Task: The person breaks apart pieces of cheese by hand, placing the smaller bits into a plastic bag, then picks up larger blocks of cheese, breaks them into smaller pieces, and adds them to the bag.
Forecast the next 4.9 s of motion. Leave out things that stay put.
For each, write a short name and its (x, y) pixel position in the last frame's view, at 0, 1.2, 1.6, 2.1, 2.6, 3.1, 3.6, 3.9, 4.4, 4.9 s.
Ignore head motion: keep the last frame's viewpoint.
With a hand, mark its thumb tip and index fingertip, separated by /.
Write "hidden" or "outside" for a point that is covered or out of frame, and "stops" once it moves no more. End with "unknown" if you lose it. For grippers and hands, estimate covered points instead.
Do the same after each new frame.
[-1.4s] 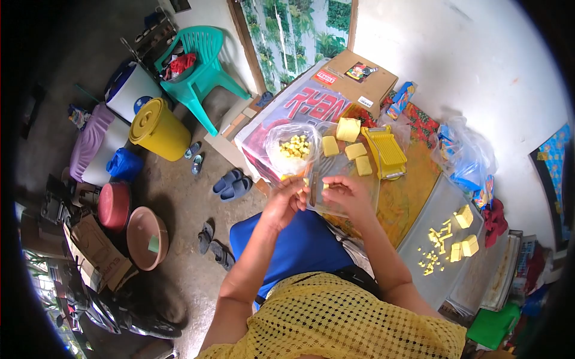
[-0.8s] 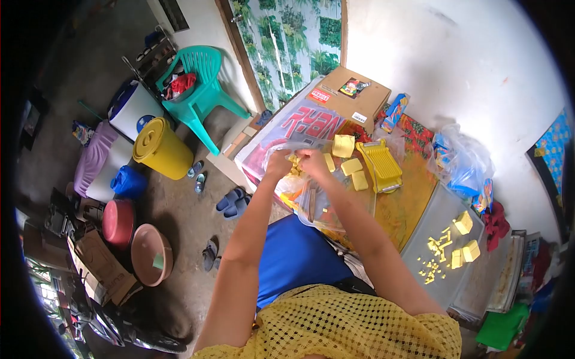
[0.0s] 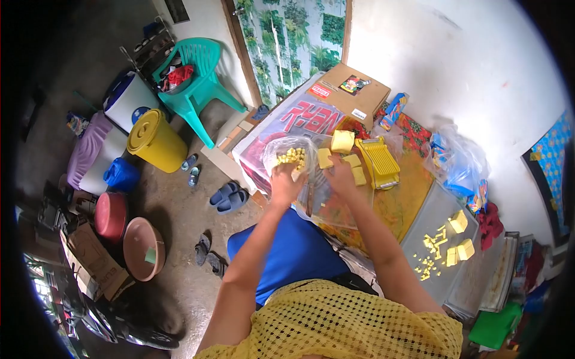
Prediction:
yellow cheese block: (324, 158) (334, 183) (327, 194) (322, 208) (313, 217) (305, 222) (307, 221) (308, 225) (307, 230) (315, 224)
left hand: (303, 174)/(297, 165) (323, 194)/(322, 185) (322, 213)/(324, 195) (315, 231)/(319, 207) (307, 241)/(310, 213) (299, 233)/(304, 220) (306, 242)/(307, 219) (304, 247)/(308, 226) (298, 235)/(305, 229) (300, 219)/(311, 222)
right hand: (326, 171)/(331, 157) (338, 187)/(332, 177) (330, 208)/(330, 182) (325, 224)/(331, 184) (315, 237)/(320, 189) (310, 240)/(312, 198) (311, 241)/(314, 197) (314, 244)/(314, 201) (314, 234)/(309, 206) (318, 230)/(314, 202)

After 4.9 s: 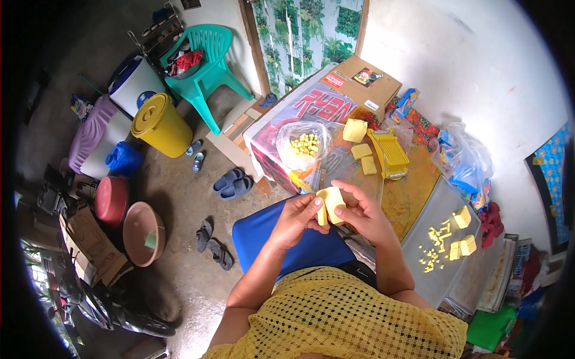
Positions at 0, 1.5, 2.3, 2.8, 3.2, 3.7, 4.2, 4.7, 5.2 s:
yellow cheese block: (334, 204) (362, 185) stops
small yellow cheese cube: hidden hidden hidden hidden hidden hidden hidden (329, 205) (337, 191)
left hand: (319, 199)/(329, 203) (312, 190)/(323, 185) (318, 203)/(325, 192) (316, 204)/(324, 189) (326, 206)/(324, 197) (324, 210)/(327, 207) (322, 209)/(327, 208) (321, 208)/(325, 206) (320, 203)/(322, 204)
right hand: (337, 210)/(334, 183) (320, 201)/(320, 180) (328, 202)/(325, 186) (335, 199)/(332, 186) (332, 211)/(331, 197) (333, 214)/(328, 202) (334, 213)/(328, 201) (334, 210)/(329, 198) (339, 197)/(337, 186)

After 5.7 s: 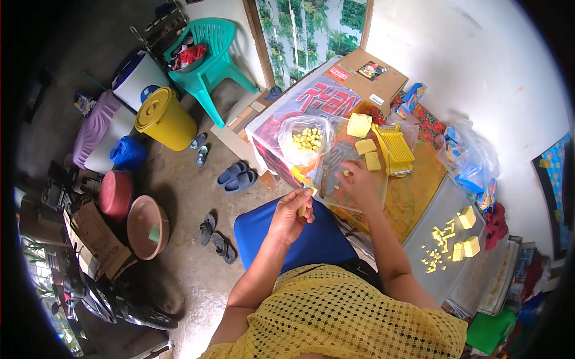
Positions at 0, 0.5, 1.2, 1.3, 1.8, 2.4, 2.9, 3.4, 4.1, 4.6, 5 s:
narrow yellow cheese strip: (302, 210) hidden hidden hidden hidden hidden (301, 209) (304, 207) (311, 212) stops
left hand: (307, 192)/(309, 194) (313, 196)/(316, 198) (314, 196)/(317, 194) (316, 198)/(319, 195) (322, 204)/(324, 199) (328, 210)/(331, 204) (305, 191)/(306, 197) (304, 191)/(309, 191) (315, 200)/(317, 196) (318, 204)/(320, 200) (317, 199)/(321, 201)
right hand: (339, 176)/(342, 167) (325, 200)/(322, 189) (330, 203)/(328, 195) (329, 204)/(327, 196) (330, 207)/(330, 202) (333, 210)/(335, 204) (345, 190)/(345, 183) (340, 191)/(341, 187) (326, 203)/(325, 200) (326, 205)/(324, 190) (324, 206)/(324, 187)

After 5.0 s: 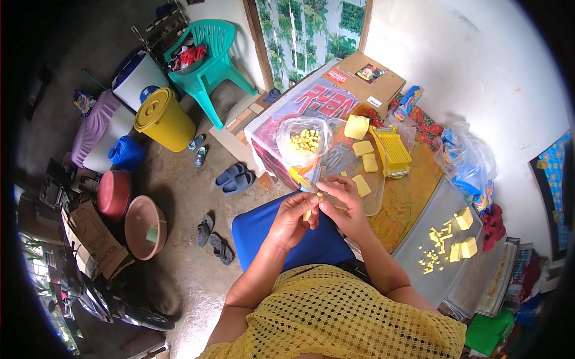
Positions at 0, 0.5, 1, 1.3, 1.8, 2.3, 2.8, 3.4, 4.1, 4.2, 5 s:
narrow yellow cheese strip: (309, 213) (313, 211) (314, 200) (317, 198) (315, 203) (317, 208) (318, 207) (320, 201) hidden hidden hidden
left hand: (314, 198)/(318, 200) (317, 194)/(325, 197) (314, 196)/(319, 187) (316, 196)/(316, 183) (321, 206)/(314, 186) (321, 212)/(321, 203) (321, 212)/(322, 202) (315, 201)/(319, 194) (320, 201)/(321, 200) (325, 205)/(325, 201) (314, 196)/(316, 197)
right hand: (322, 205)/(321, 186) (328, 200)/(328, 187) (342, 195)/(342, 183) (336, 193)/(337, 178) (326, 206)/(325, 196) (331, 210)/(326, 199) (331, 208)/(325, 200) (338, 197)/(330, 189) (332, 204)/(328, 192) (332, 206)/(328, 195) (347, 183)/(348, 178)

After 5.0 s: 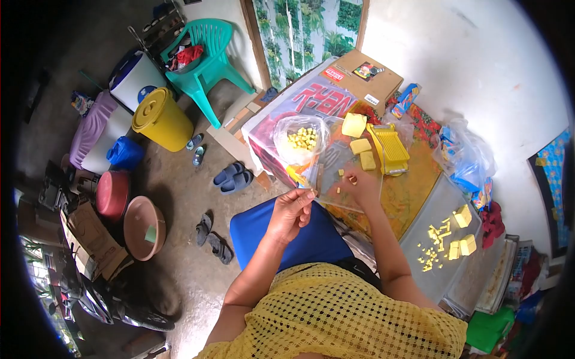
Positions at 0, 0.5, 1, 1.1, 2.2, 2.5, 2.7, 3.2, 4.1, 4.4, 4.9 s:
small yellow cheese cube: hidden hidden hidden hidden (325, 201) (323, 200) (321, 201) (320, 201) (317, 163) hidden hidden
left hand: (311, 194)/(313, 195) (313, 194)/(314, 194) (318, 197)/(317, 196) (318, 198)/(317, 196) (321, 205)/(322, 198) (323, 205)/(324, 199) (320, 207)/(323, 200) (316, 202)/(317, 203) (297, 184)/(311, 189) (287, 185)/(302, 188) (277, 178)/(310, 176)
right hand: (345, 181)/(346, 176) (340, 191)/(340, 188) (329, 194)/(329, 185) (327, 196)/(327, 186) (332, 202)/(327, 194) (331, 201)/(325, 187) (329, 204)/(322, 186) (321, 209)/(319, 192) (319, 171)/(316, 157) (311, 141)/(305, 130) (307, 211)/(305, 195)

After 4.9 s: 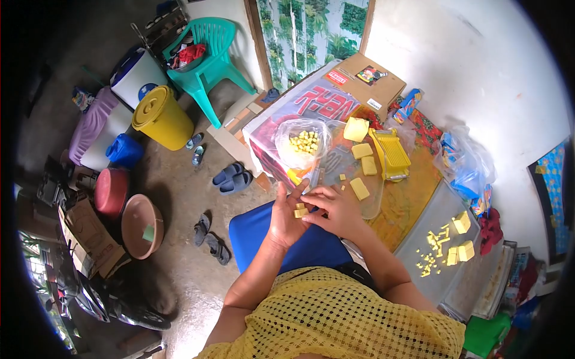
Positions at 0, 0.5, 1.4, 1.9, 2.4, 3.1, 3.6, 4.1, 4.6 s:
small yellow cheese cube: (300, 206) (304, 210) (317, 199) (319, 202) (322, 194) hidden hidden hidden hidden
left hand: (279, 183)/(312, 182) (287, 185)/(317, 188) (301, 194)/(314, 191) (317, 208)/(319, 203) (310, 204)/(314, 199) (298, 196)/(300, 198) (302, 197)/(305, 197) (296, 198)/(301, 197) (303, 195)/(311, 195)
right hand: (309, 216)/(307, 200) (309, 220)/(308, 208) (321, 203)/(318, 188) (325, 207)/(324, 192) (328, 197)/(326, 186) (330, 163)/(327, 157) (337, 177)/(336, 174) (322, 138)/(318, 132) (321, 208)/(320, 198)

